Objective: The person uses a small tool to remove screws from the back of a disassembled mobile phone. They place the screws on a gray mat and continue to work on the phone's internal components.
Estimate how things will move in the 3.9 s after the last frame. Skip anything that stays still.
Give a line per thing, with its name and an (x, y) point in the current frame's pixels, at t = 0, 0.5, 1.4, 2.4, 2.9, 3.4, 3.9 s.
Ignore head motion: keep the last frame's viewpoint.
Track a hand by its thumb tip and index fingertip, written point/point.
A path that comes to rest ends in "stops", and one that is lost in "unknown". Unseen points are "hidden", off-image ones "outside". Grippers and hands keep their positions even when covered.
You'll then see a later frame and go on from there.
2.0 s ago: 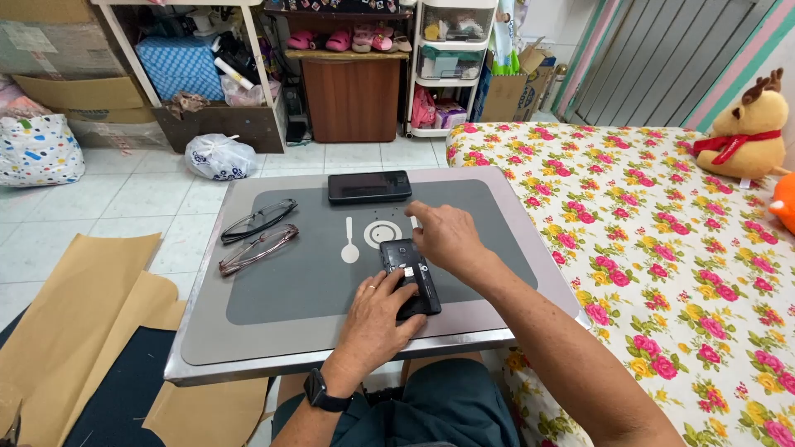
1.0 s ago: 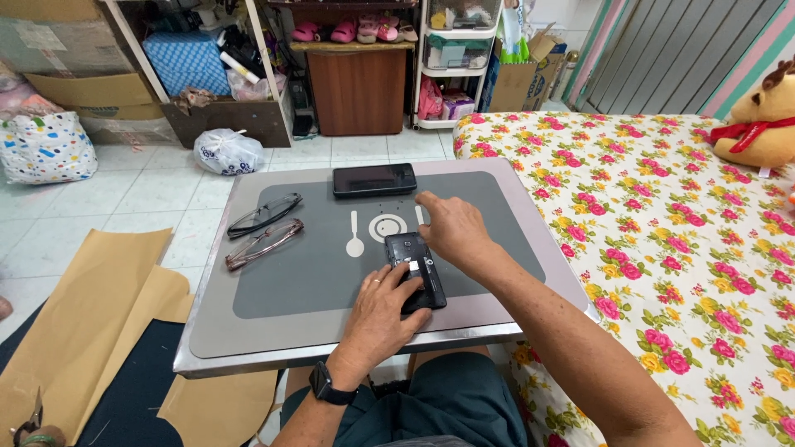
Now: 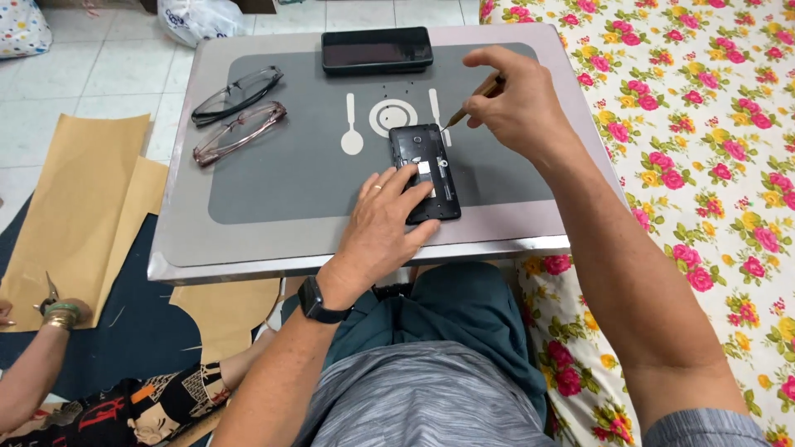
small brass-colored screwdriver: (473, 102) (463, 84) (463, 82) (497, 98) (509, 155) (516, 157) (504, 163)
left hand: (433, 224)/(430, 187) (393, 105)/(400, 93) (419, 94)/(427, 95) (383, 112)/(391, 113) (429, 229)/(424, 193) (426, 225)/(425, 196) (427, 224)/(423, 200)
right hand: (469, 103)/(463, 66) (460, 81)/(469, 58) (460, 76)/(469, 57) (498, 91)/(506, 72) (511, 136)/(520, 115) (522, 130)/(524, 115) (507, 139)/(505, 127)

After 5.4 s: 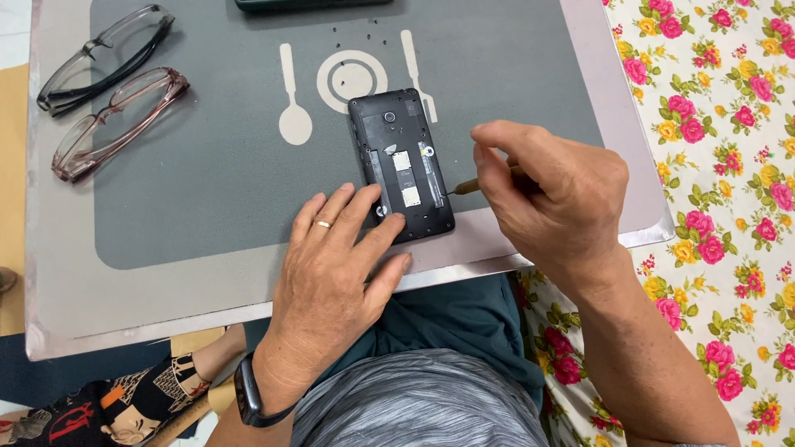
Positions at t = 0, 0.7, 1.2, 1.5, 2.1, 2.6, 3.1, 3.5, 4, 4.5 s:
small brass-colored screwdriver: (484, 181) (477, 183) (471, 170) (453, 174) (440, 149) (448, 144) (447, 157) (448, 157) (455, 149) (459, 145)
left hand: (401, 254)/(397, 220) (403, 254)/(398, 220) (402, 252)/(396, 218) (401, 254)/(396, 219) (408, 256)/(404, 213) (407, 259)/(405, 210) (414, 263)/(406, 210) (412, 262)/(407, 209) (443, 299)/(422, 216) (452, 307)/(421, 216)
right hand: (487, 137)/(479, 141) (482, 140)/(473, 144) (467, 161)/(434, 136) (460, 154)/(431, 136) (452, 137)/(430, 119) (445, 146)/(433, 118) (459, 166)/(423, 132) (463, 162)/(425, 128) (456, 153)/(446, 122) (458, 144)/(450, 125)

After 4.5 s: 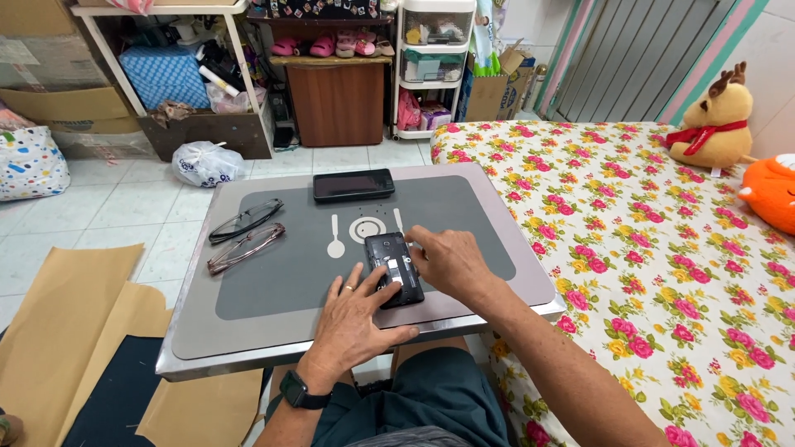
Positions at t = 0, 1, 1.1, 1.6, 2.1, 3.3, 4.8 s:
right hand: (415, 247)/(411, 239) (414, 250)/(405, 241) (415, 256)/(404, 241) (414, 251)/(410, 244) (415, 263)/(394, 245) (415, 257)/(396, 235) (412, 256)/(402, 239)

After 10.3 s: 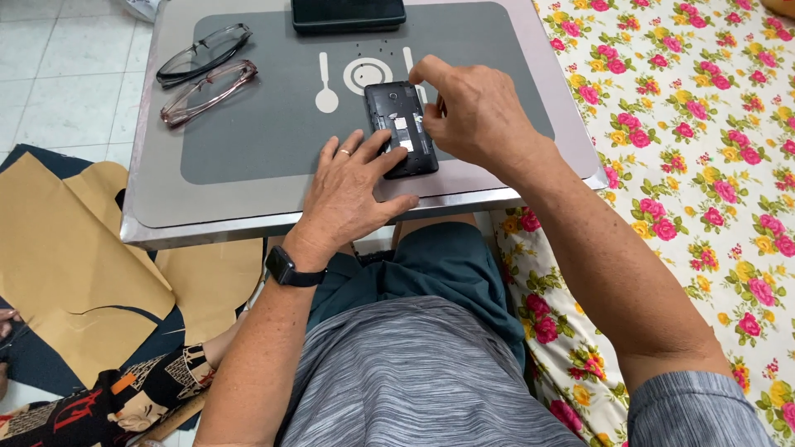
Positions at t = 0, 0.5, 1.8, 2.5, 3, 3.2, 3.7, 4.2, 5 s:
right hand: (435, 104)/(417, 76) (425, 96)/(425, 82) (436, 107)/(416, 82) (427, 102)/(425, 73) (433, 113)/(415, 82) (429, 108)/(424, 78) (434, 116)/(410, 83) (430, 113)/(415, 83) (437, 111)/(428, 89)

